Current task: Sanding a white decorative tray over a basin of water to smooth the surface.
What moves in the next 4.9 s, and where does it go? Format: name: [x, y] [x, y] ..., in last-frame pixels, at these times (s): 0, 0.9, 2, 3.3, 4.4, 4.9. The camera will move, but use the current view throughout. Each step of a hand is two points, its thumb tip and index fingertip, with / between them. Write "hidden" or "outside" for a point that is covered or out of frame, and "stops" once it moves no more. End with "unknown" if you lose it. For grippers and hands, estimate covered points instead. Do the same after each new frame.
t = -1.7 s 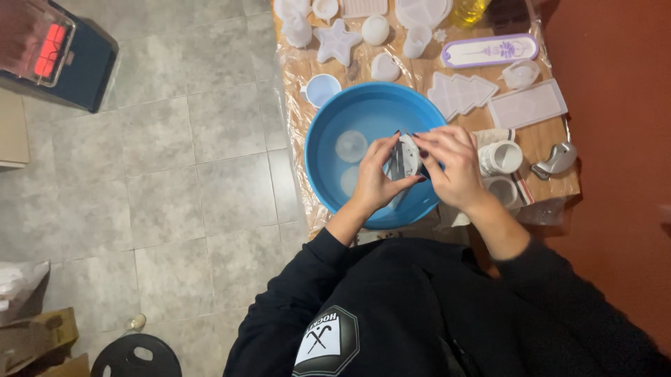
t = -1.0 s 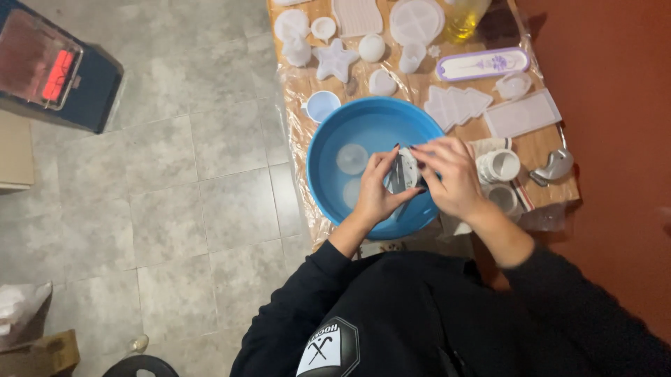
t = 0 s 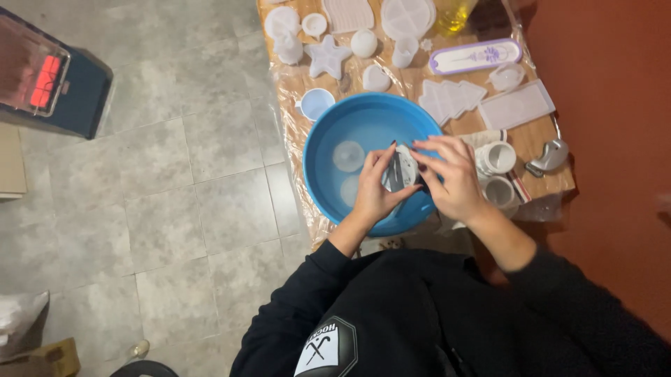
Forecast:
black and yellow sandpaper sheet: [421, 178] [426, 180] [427, 181] [444, 166] [431, 178] [430, 184]
right hand: [424, 169]/[412, 154] [426, 168]/[414, 154] [425, 170]/[415, 156] [455, 152]/[450, 137] [432, 163]/[425, 150] [435, 171]/[427, 159]

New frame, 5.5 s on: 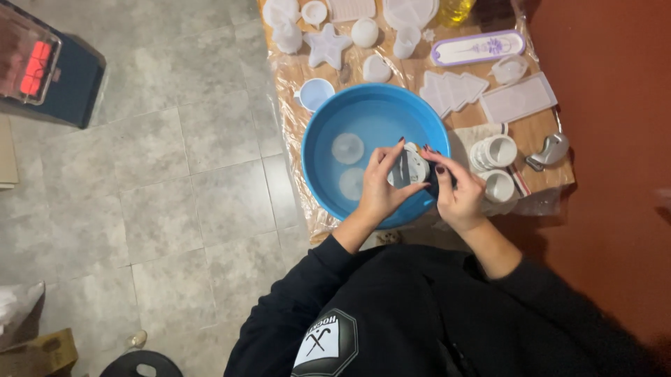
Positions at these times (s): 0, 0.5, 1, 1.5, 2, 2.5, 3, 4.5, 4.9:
black and yellow sandpaper sheet: [434, 176] [432, 170] [434, 166] [431, 173] [434, 182] [450, 169] [434, 173] [433, 160] [440, 171]
left hand: [424, 183]/[401, 137] [424, 183]/[403, 138] [425, 186]/[406, 141] [424, 185]/[401, 139] [423, 185]/[402, 139] [424, 185]/[402, 139] [427, 187]/[404, 147] [428, 191]/[385, 139] [428, 192]/[383, 137]
right hand: [440, 162]/[432, 151] [436, 157]/[427, 143] [431, 151]/[421, 141] [437, 160]/[428, 149] [440, 167]/[430, 156] [472, 155]/[464, 144] [438, 165]/[431, 151] [425, 140]/[415, 134] [437, 149]/[424, 142]

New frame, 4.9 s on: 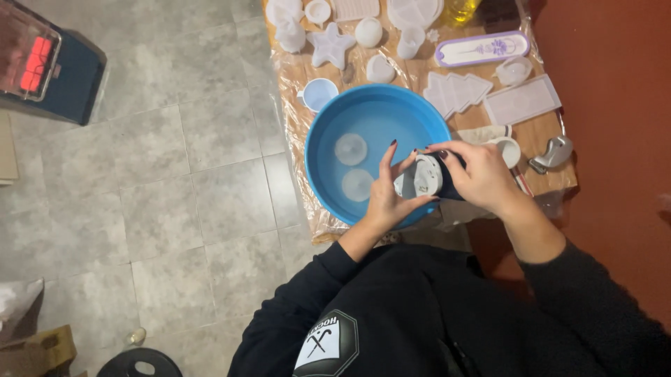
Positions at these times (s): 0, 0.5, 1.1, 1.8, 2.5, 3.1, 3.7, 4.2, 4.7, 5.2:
right hand: [445, 154]/[431, 147] [441, 152]/[427, 142] [448, 165]/[435, 149] [451, 168]/[438, 151] [456, 163]/[447, 147] [449, 167]/[441, 147] [447, 163]/[437, 145] [453, 174]/[444, 155] [452, 169]/[440, 152] [447, 164]/[436, 146]

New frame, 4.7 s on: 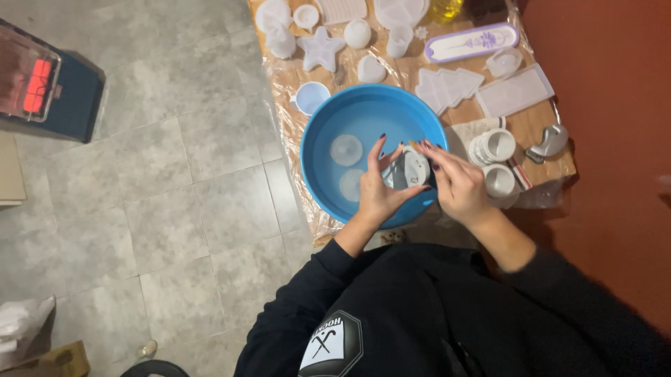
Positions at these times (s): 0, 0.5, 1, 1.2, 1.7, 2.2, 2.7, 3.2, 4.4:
white oblong decorative tray: [407, 171] [403, 167] [403, 165] [401, 168] [402, 168] [406, 137] [408, 136] [401, 160] [377, 190]
black and yellow sandpaper sheet: [431, 167] [426, 163] [427, 164] [428, 174] [436, 160] [454, 141] [457, 142] [418, 148] [385, 151]
left hand: [425, 187]/[381, 137] [422, 184]/[376, 135] [421, 183]/[377, 133] [421, 181]/[375, 132] [421, 181]/[373, 133] [428, 146]/[392, 116] [425, 145]/[412, 112] [414, 175]/[395, 134] [356, 144]/[380, 134]
right hand: [439, 162]/[426, 146] [434, 157]/[421, 140] [436, 160]/[422, 143] [439, 173]/[426, 155] [451, 154]/[443, 137] [472, 124]/[468, 115] [477, 124]/[473, 114] [424, 160]/[416, 138] [391, 163]/[376, 144]

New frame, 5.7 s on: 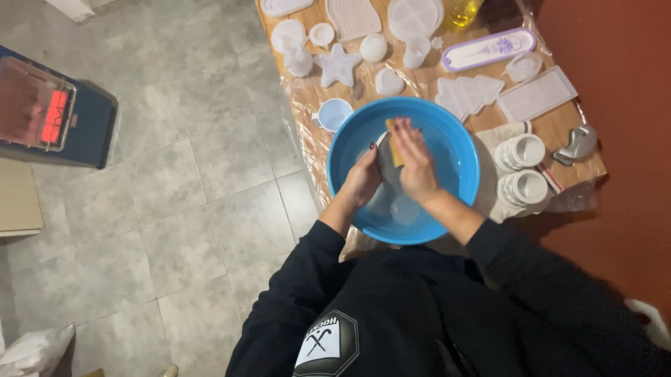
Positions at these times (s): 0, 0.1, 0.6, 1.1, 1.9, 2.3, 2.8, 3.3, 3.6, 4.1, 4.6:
white oblong decorative tray: [389, 171] [387, 181] [393, 169] [401, 167] [392, 181] [397, 168] [399, 175] [402, 176] [397, 170] [399, 171] [415, 164]
black and yellow sandpaper sheet: [396, 143] [387, 143] [401, 135] [447, 115] [393, 150] [409, 126] [399, 141] [409, 142] [403, 143] [402, 140] [466, 146]
left hand: [368, 141]/[391, 134] [375, 147]/[390, 137] [378, 143]/[393, 134] [376, 142]/[394, 134] [376, 143]/[393, 135] [377, 144]/[395, 136] [378, 146]/[395, 139] [381, 146]/[399, 144] [398, 158]/[402, 144] [398, 157]/[402, 143] [417, 175]/[410, 139]
right hand: [407, 153]/[395, 125] [399, 154]/[384, 130] [411, 144]/[397, 119] [453, 132]/[450, 108] [404, 157]/[389, 135] [423, 141]/[409, 109] [418, 151]/[393, 132] [420, 148]/[404, 137] [417, 147]/[402, 141] [425, 152]/[404, 142] [479, 135]/[475, 125]

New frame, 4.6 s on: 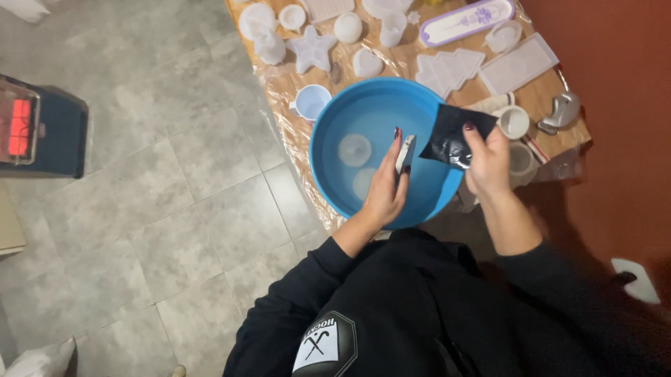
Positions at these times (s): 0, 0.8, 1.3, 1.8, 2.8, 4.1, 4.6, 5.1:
white oblong decorative tray: [404, 159] [396, 172] [399, 162] [395, 172] [399, 163] [384, 155] [384, 162] [392, 161]
black and yellow sandpaper sheet: [455, 136] [411, 166] [418, 144] [412, 170] [420, 159] hidden [484, 159] hidden
left hand: [406, 170]/[397, 133] [404, 173]/[404, 150] [402, 174]/[403, 150] [402, 173]/[402, 152] [401, 173]/[401, 156] [381, 144]/[378, 126] [358, 114]/[378, 111] [371, 112]/[387, 114]
right hand: [468, 124]/[464, 115] [413, 164]/[404, 148] [431, 149]/[418, 134] [416, 165]/[402, 153] [421, 158]/[413, 142] [464, 133]/[467, 118] [416, 124]/[409, 133] [417, 122]/[407, 114]

